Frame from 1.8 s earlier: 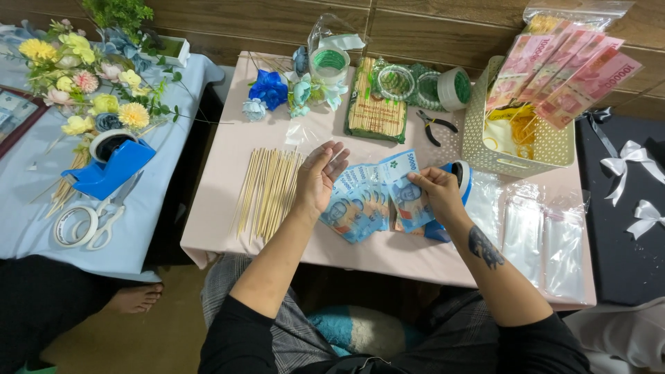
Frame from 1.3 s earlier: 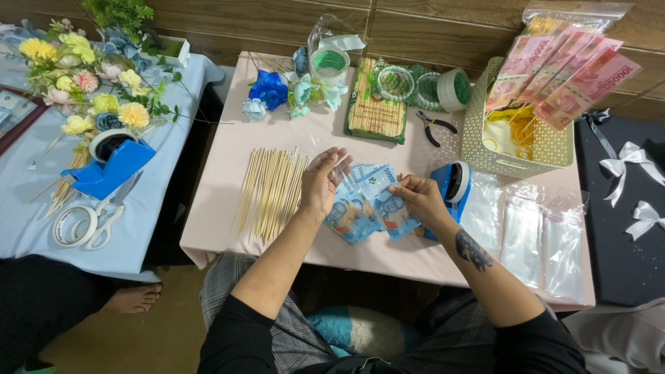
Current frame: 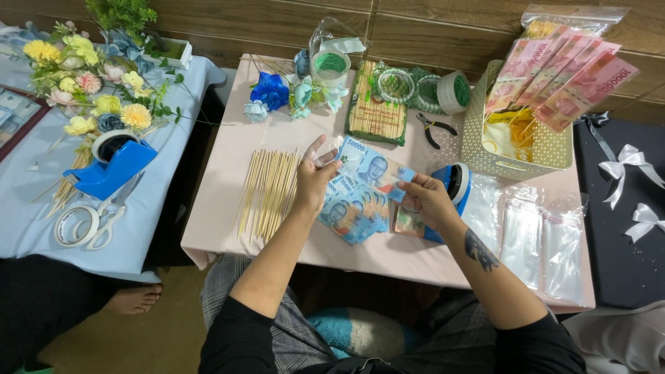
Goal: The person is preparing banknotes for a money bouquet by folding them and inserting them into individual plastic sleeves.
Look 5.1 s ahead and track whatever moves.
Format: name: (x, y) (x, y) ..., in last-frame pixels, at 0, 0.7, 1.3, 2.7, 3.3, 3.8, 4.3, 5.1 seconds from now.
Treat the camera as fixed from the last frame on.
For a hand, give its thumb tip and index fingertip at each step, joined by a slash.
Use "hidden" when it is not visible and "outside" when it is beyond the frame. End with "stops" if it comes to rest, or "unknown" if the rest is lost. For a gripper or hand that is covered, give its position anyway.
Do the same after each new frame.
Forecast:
blue 50000 rupiah banknote: (376, 170) (377, 168) (376, 168) (371, 169) (366, 170) (362, 170) stops
clear plastic sleeve: (323, 152) (326, 154) (328, 157) (331, 158) (336, 160) (337, 161) (336, 161) (341, 163)
left hand: (339, 162)/(323, 137) (344, 161)/(332, 139) (353, 165)/(340, 147) (338, 160)/(333, 154) (347, 163)/(338, 160) (349, 167)/(345, 171) (338, 157)/(331, 150) (349, 160)/(340, 159)
right hand: (395, 184)/(394, 182) (410, 179)/(407, 180) (411, 179)/(407, 177) (405, 183)/(402, 178) (397, 181)/(396, 177) (396, 183)/(395, 181) (395, 182)/(395, 182) (393, 185)/(393, 186)

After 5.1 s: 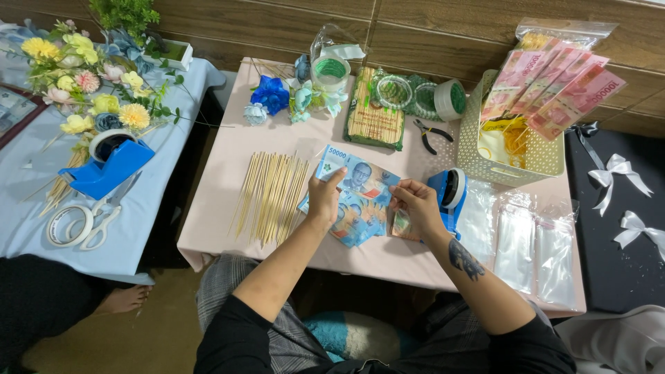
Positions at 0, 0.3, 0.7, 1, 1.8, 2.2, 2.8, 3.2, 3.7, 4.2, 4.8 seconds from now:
blue 50000 rupiah banknote: (359, 175) (358, 175) (359, 175) (358, 178) (352, 178) (351, 176) (348, 175) (353, 174) (360, 169) (357, 171) (344, 163)
clear plastic sleeve: (341, 167) (342, 169) (341, 167) (341, 169) (346, 175) (347, 174) (348, 175) (353, 174) (360, 169) (359, 171) (350, 164)
left hand: (349, 165)/(340, 163) (351, 174)/(345, 182) (344, 153)/(319, 135) (341, 163)/(338, 150) (345, 165)/(344, 163) (345, 163)/(342, 159) (349, 160)/(347, 156) (339, 174)/(342, 176) (341, 164)/(340, 175) (350, 173)/(350, 185) (340, 162)/(342, 170)
right hand: (391, 190)/(391, 191) (389, 190)/(389, 191) (388, 190)/(388, 192) (387, 192)/(388, 194) (379, 191)/(384, 200) (378, 192)/(382, 198) (375, 194)/(380, 200) (380, 192)/(381, 203) (392, 182)/(397, 186) (386, 184)/(393, 189) (405, 172)/(395, 173)

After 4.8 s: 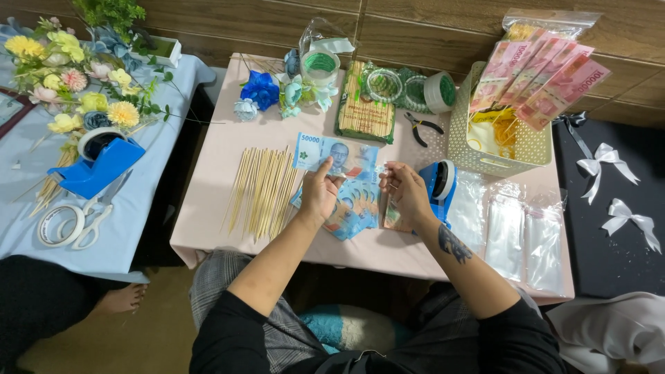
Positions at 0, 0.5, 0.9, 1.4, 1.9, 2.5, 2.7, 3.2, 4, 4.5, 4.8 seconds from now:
blue 50000 rupiah banknote: (336, 157) (341, 163) (346, 168) (355, 175) (353, 173) (355, 178) (352, 177) (344, 176) (359, 187) (371, 182) (372, 183)
clear plastic sleeve: (341, 158) (345, 164) (349, 168) (355, 175) (353, 173) (355, 178) (352, 177) (344, 176) (360, 189) (372, 184) (372, 184)
left hand: (331, 156)/(333, 164) (335, 161)/(342, 162) (336, 168)/(342, 175) (326, 158)/(324, 157) (320, 155)/(317, 150) (328, 155)/(325, 150) (324, 155)/(320, 148) (333, 164)/(331, 173) (355, 173)/(360, 171) (270, 172)/(270, 173) (270, 173)/(270, 175)
right hand: (395, 165)/(386, 166) (385, 173)/(384, 177) (380, 177)/(378, 180) (385, 171)/(381, 173) (369, 191)/(371, 187) (380, 180)/(379, 176) (379, 181)/(378, 178) (358, 204)/(352, 199) (371, 190)/(371, 185) (382, 185)/(382, 182) (384, 185)/(382, 182)

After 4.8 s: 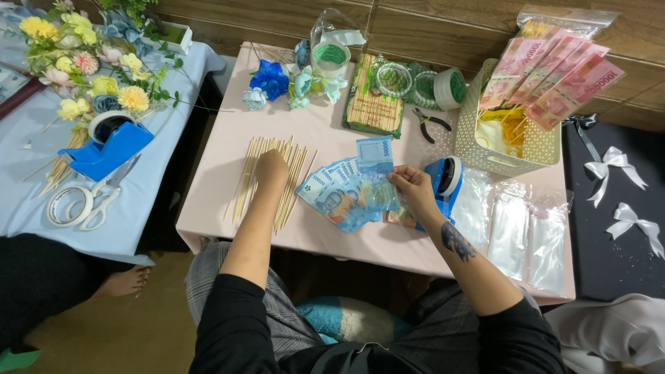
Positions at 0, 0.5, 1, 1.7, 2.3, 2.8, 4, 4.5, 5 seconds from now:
blue 50000 rupiah banknote: (378, 175) (385, 165) (388, 161) (388, 165) (392, 162) (395, 163) (389, 151) stops
clear plastic sleeve: (378, 176) (385, 165) (388, 161) (388, 165) (392, 162) (395, 163) (389, 151) stops
bamboo skewer: hidden hidden (369, 188) (368, 203) (373, 201) (377, 197) (375, 186) stops
left hand: (276, 162)/(276, 163) (350, 171)/(351, 170) (371, 187)/(371, 185) (382, 191)/(378, 181) (380, 191)/(374, 189) (383, 194)/(379, 190) (377, 184)/(373, 186) stops
right hand: (390, 177)/(389, 174) (388, 174)/(385, 166) (385, 170)/(386, 168) (385, 167)/(386, 165) (391, 167)/(393, 167) (397, 165)/(398, 165) (452, 216)/(449, 217) (449, 227)/(451, 232) (445, 229)/(451, 235)

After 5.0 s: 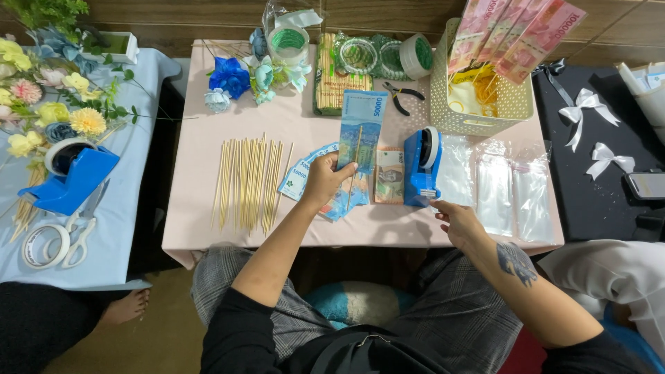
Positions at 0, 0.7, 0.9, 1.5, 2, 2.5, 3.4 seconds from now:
blue 50000 rupiah banknote: (362, 131) (362, 132) (365, 131) (369, 128) (370, 134) (378, 139) (374, 115)
clear plastic sleeve: (362, 131) (362, 132) (365, 131) (369, 128) (370, 134) (378, 139) (374, 115)
bamboo skewer: (354, 168) (353, 167) (354, 168) (355, 172) (359, 173) (366, 180) (364, 156)
piece of clear tape: (426, 199) (400, 184) (383, 145) (367, 137) (370, 144) (376, 147) hidden
left hand: (355, 167)/(352, 170) (354, 167)/(349, 173) (352, 168)/(345, 175) (357, 168)/(354, 164) (359, 170)/(357, 166) (368, 178)/(366, 173) (361, 173)/(359, 161)
right hand: (429, 201)/(436, 206) (403, 191)/(401, 189) (389, 144)/(391, 146) (370, 137)/(374, 140) (378, 136)/(397, 108) (377, 145)/(386, 162) (438, 157)/(439, 157)

